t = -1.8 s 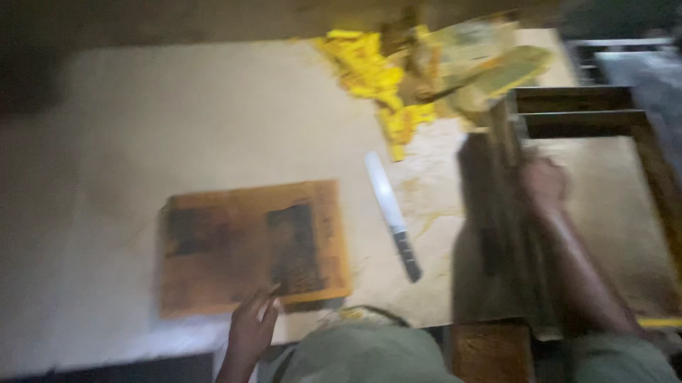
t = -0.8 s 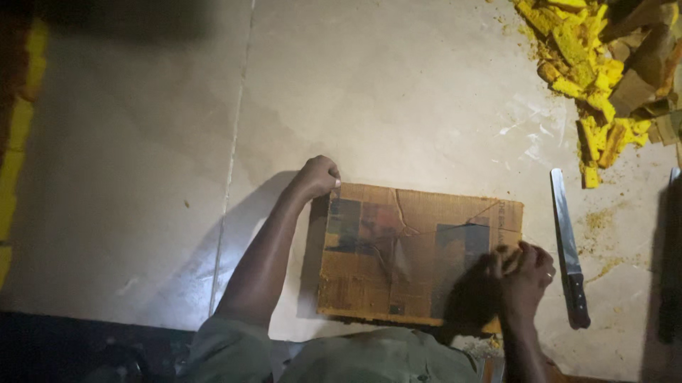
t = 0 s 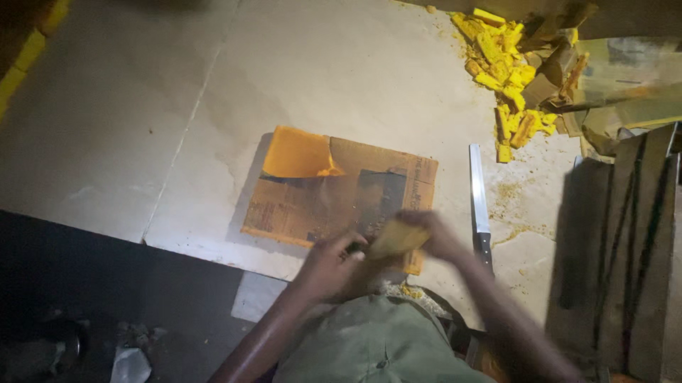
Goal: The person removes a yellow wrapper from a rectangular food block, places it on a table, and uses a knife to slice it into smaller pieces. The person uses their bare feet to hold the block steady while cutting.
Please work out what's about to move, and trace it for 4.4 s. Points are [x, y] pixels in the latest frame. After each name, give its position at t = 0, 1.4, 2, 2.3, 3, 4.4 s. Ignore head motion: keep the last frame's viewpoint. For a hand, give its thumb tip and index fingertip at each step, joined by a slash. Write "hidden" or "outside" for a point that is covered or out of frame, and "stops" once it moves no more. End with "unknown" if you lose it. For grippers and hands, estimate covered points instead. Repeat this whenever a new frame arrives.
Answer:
greasy printed paper liner: [357, 207] [364, 207] [386, 207] [401, 209] [592, 92] [610, 98]
left hand: [360, 257]/[361, 244] [367, 257]/[369, 243] [333, 198]/[334, 190] [350, 197]/[359, 192] [328, 143]/[331, 140] [327, 214]/[326, 207]
right hand: [403, 234]/[396, 211] [388, 232]/[378, 219] [431, 191]/[445, 167] [388, 225]/[393, 199] [522, 158]/[526, 147] [463, 179]/[460, 172]

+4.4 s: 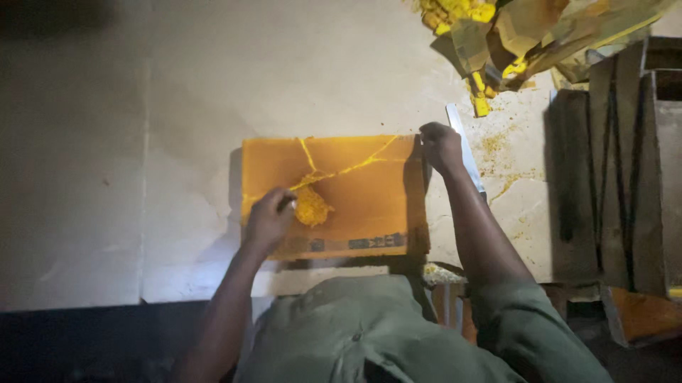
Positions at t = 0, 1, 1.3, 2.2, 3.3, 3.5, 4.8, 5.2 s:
rectangular yellow sponge cake slab: [335, 197] [335, 197] [335, 197] [335, 197] [335, 197] [335, 197] [364, 159] [317, 89]
left hand: [293, 205]/[292, 198] [285, 216]/[286, 207] [293, 213]/[293, 207] [303, 277]/[309, 263] [248, 257]/[224, 233] [280, 269]/[251, 246] [286, 204]/[331, 184] [226, 186]/[195, 168]
right hand: [427, 139]/[423, 131] [478, 127]/[477, 129] [431, 213]/[432, 212] [333, 354]/[334, 348] [524, 183]/[524, 177] [469, 231]/[464, 229] [481, 184]/[452, 185] [383, 272]/[380, 258]

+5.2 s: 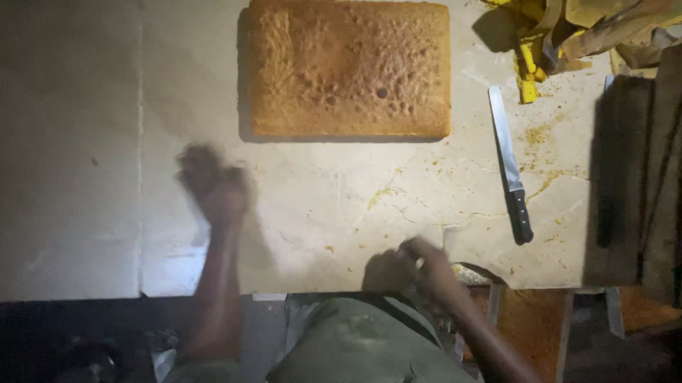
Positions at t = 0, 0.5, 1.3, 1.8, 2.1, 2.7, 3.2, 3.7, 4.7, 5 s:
rectangular yellow sponge cake slab: [350, 68] [350, 68] [379, 58] [367, 171] [353, 169] [381, 160] stops
long black-handled knife: [510, 165] [510, 165] [510, 165] [510, 165] [510, 165] [493, 151] [479, 146] [381, 139] [383, 119] [378, 178]
left hand: [235, 165]/[202, 144] [443, 270]/[445, 238] [356, 57]/[332, 3] [334, 150]/[316, 106] [352, 215]/[348, 167] [342, 232]/[337, 188] [330, 237]/[325, 186] [337, 234]/[336, 186] [357, 217]/[360, 170] [357, 225]/[361, 180]
right hand: [403, 263]/[400, 248] [339, 245]/[336, 209] [411, 66]/[429, 8] [382, 154]/[408, 110] [382, 194]/[407, 145] [478, 199]/[500, 172] [433, 197]/[452, 181] [355, 185]/[382, 166] [368, 163]/[380, 152] [367, 201]/[380, 182]

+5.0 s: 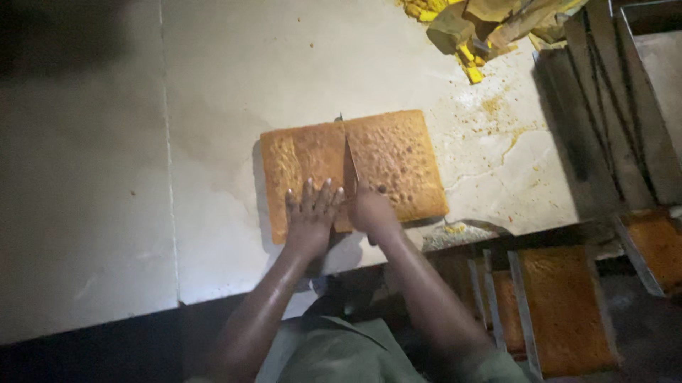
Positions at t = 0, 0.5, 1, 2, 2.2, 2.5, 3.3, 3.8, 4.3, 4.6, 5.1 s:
rectangular yellow sponge cake slab: [352, 174] [352, 174] [352, 174] [352, 174] [352, 174] [352, 174] [352, 174] [352, 174] [352, 174] [377, 148] [481, 107]
long black-handled knife: [355, 179] [371, 238] [309, 125] [332, 219] [336, 249] [365, 187] [383, 119] [404, 190] [422, 234] [451, 190] [452, 158]
left hand: [349, 228]/[342, 184] [344, 228]/[340, 181] [309, 244]/[299, 198] [315, 230]/[296, 184] [316, 230]/[296, 184] [304, 228]/[283, 180] [355, 221]/[357, 190] [376, 223]/[372, 179] [336, 211]/[330, 183] [325, 177]/[308, 151] [393, 131]/[392, 109]
right hand: [356, 208]/[364, 190] [380, 269]/[385, 251] [320, 186]/[328, 169] [339, 261]/[344, 243] [346, 280]/[350, 261] [367, 233]/[373, 212] [380, 172]/[390, 156] [402, 242]/[410, 212] [419, 265]/[421, 259] [419, 250]/[437, 241] [427, 222]/[435, 216]

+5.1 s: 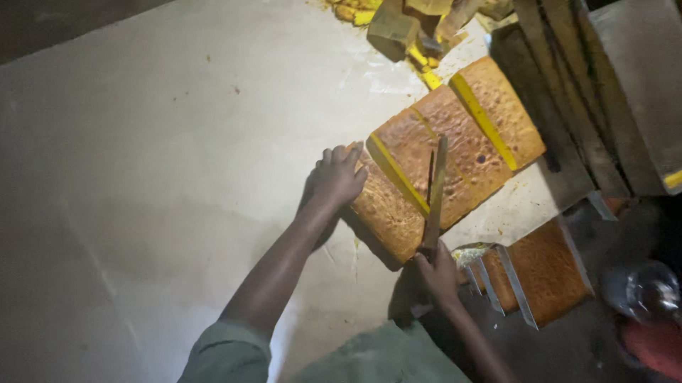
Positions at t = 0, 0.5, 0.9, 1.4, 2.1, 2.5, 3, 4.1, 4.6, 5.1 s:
long black-handled knife: [436, 200] [369, 228] [376, 269] [394, 293] [414, 260] [388, 256] [288, 191] [359, 301] [375, 255] [365, 156]
narrow sponge cake block: [384, 207] [319, 288] [311, 296] [314, 307] [319, 307] [295, 263] [308, 261] [286, 232] [286, 217] [233, 169]
thin yellow cake trimming: hidden hidden hidden hidden hidden hidden hidden [308, 213] [335, 223] [354, 148]
left hand: [365, 172]/[357, 145] [289, 305]/[262, 288] [367, 267]/[346, 243] [369, 271]/[351, 247] [380, 258]/[370, 232] [300, 213]/[282, 194] [296, 219]/[284, 193] [314, 249]/[295, 223] [313, 272]/[320, 255] [262, 181]/[223, 147]
right hand: [418, 254]/[424, 244] [388, 280]/[385, 273] [397, 319]/[396, 288] [423, 352]/[417, 318] [424, 322]/[428, 303] [414, 313]/[416, 288] [304, 248]/[311, 221] [388, 348]/[382, 319] [398, 298]/[402, 284] [411, 165]/[409, 171]

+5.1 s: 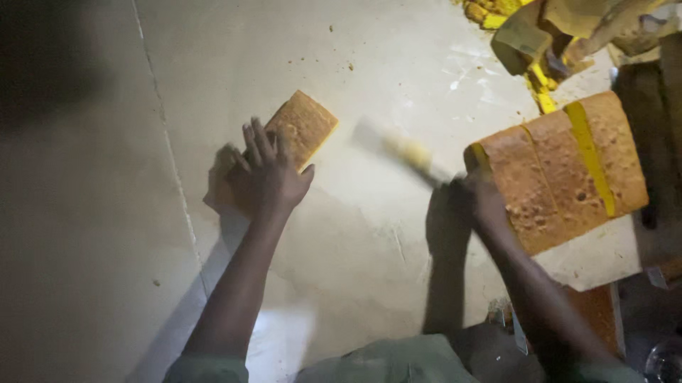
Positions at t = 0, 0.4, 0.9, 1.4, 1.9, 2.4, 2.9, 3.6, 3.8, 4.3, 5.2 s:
long black-handled knife: [418, 163] [454, 190] [406, 272] [389, 241] [400, 255] [401, 281] [416, 307] [402, 280] [389, 241] [394, 248] [414, 304]
narrow sponge cake block: [282, 149] [304, 201] [335, 287] [341, 292] [345, 292] [345, 294] [349, 296] [352, 290] [358, 296] [357, 290] [362, 286]
left hand: [308, 168]/[278, 125] [330, 213]/[313, 160] [363, 315]/[362, 258] [394, 275]/[384, 244] [398, 276]/[386, 245] [398, 277]/[383, 243] [398, 277]/[383, 244] [396, 275]/[380, 242] [396, 277]/[383, 243] [396, 283]/[381, 243] [393, 275]/[380, 242]
right hand: [466, 184]/[461, 190] [443, 221]/[453, 208] [418, 335]/[421, 313] [401, 302]/[407, 274] [412, 320]/[417, 290] [424, 347]/[424, 310] [428, 362]/[429, 328] [420, 326]/[421, 320] [403, 314]/[410, 288] [405, 318]/[415, 279] [416, 366]/[423, 322]

